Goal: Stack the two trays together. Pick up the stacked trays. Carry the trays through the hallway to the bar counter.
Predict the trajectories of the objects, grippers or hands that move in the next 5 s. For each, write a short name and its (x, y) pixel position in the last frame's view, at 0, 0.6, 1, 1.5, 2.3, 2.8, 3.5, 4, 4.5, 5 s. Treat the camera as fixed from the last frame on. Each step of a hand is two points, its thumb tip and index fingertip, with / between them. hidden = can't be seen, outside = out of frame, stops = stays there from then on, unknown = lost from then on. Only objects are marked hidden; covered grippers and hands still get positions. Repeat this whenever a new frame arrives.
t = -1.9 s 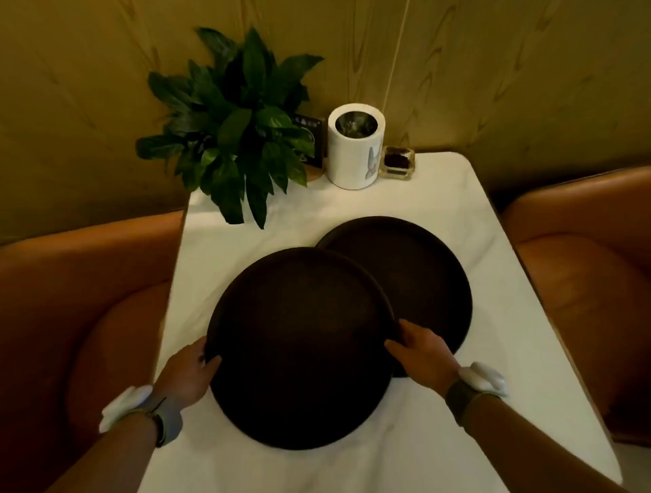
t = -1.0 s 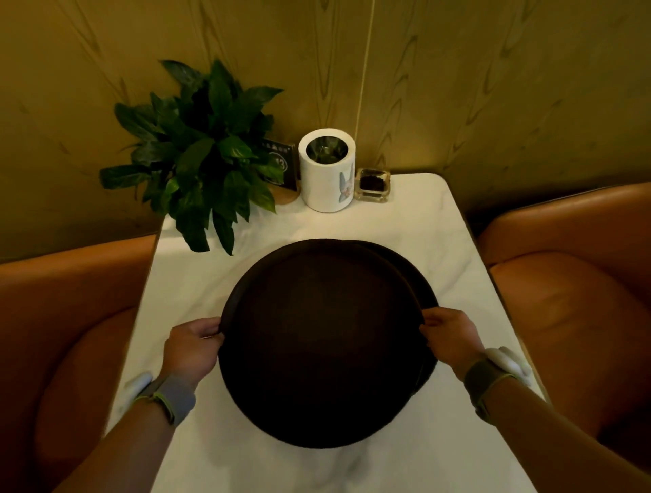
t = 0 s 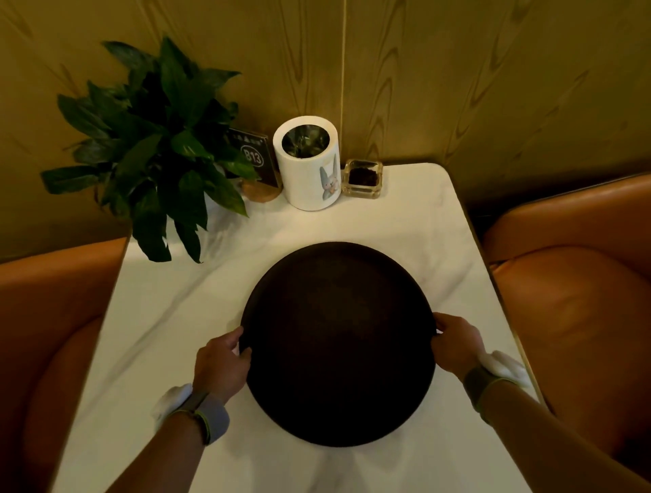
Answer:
round dark brown tray: (338, 344) (337, 342) (334, 345) (304, 316) outside hidden hidden hidden hidden hidden
round dark brown tray: hidden hidden (334, 348) (304, 320) outside hidden hidden hidden hidden hidden
left hand: (254, 346)/(245, 327) (248, 330)/(243, 324) (238, 335)/(246, 328) (164, 301)/(179, 292) unknown
right hand: (438, 339)/(422, 322) (432, 336)/(426, 317) (432, 342)/(435, 314) (452, 294)/(451, 263) unknown

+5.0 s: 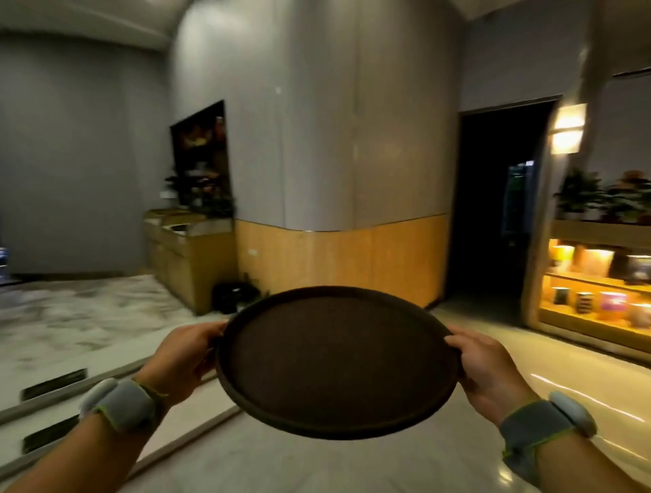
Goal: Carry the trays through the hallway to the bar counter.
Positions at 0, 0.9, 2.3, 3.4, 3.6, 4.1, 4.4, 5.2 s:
round dark brown tray: (338, 361) (136, 322) (99, 242) (84, 198) (85, 194) (94, 182) (95, 179) (107, 180)
round dark brown tray: (338, 366) (136, 326) (99, 243) (84, 199) (85, 195) (94, 182) (95, 180) (107, 180)
left hand: (226, 332)/(241, 331) outside/(11, 325) (44, 237)/(52, 234) (45, 193)/(50, 192) (48, 188)/(53, 188) (62, 177)/(67, 176) (65, 175)/(69, 174) (82, 175)/(86, 175)
right hand: (453, 340)/(439, 326) (226, 286)/(222, 281) (144, 231)/(141, 230) (115, 192)/(116, 192) (115, 188)/(116, 188) (120, 177)/(121, 177) (120, 175)/(120, 174) (130, 177)/(128, 175)

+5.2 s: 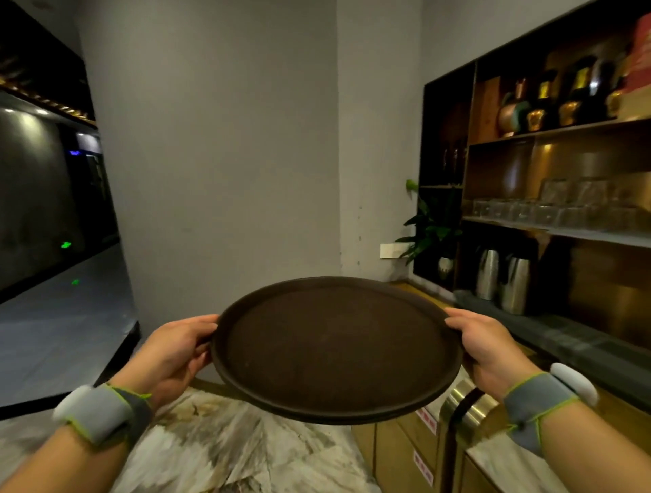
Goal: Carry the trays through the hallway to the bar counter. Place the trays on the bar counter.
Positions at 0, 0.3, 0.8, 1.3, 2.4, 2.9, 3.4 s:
round dark brown tray: (338, 349) (429, 332) (582, 336) outside outside outside outside
round dark brown tray: (338, 354) (429, 336) (581, 339) outside outside outside outside
left hand: (218, 327)/(235, 316) (327, 306)/(342, 299) (483, 290)/(499, 288) (577, 300)/(594, 298) (604, 468)/(615, 469) (597, 492)/(608, 489) outside/(601, 490)
right hand: (449, 323)/(436, 310) (539, 319)/(531, 305) outside outside outside outside outside

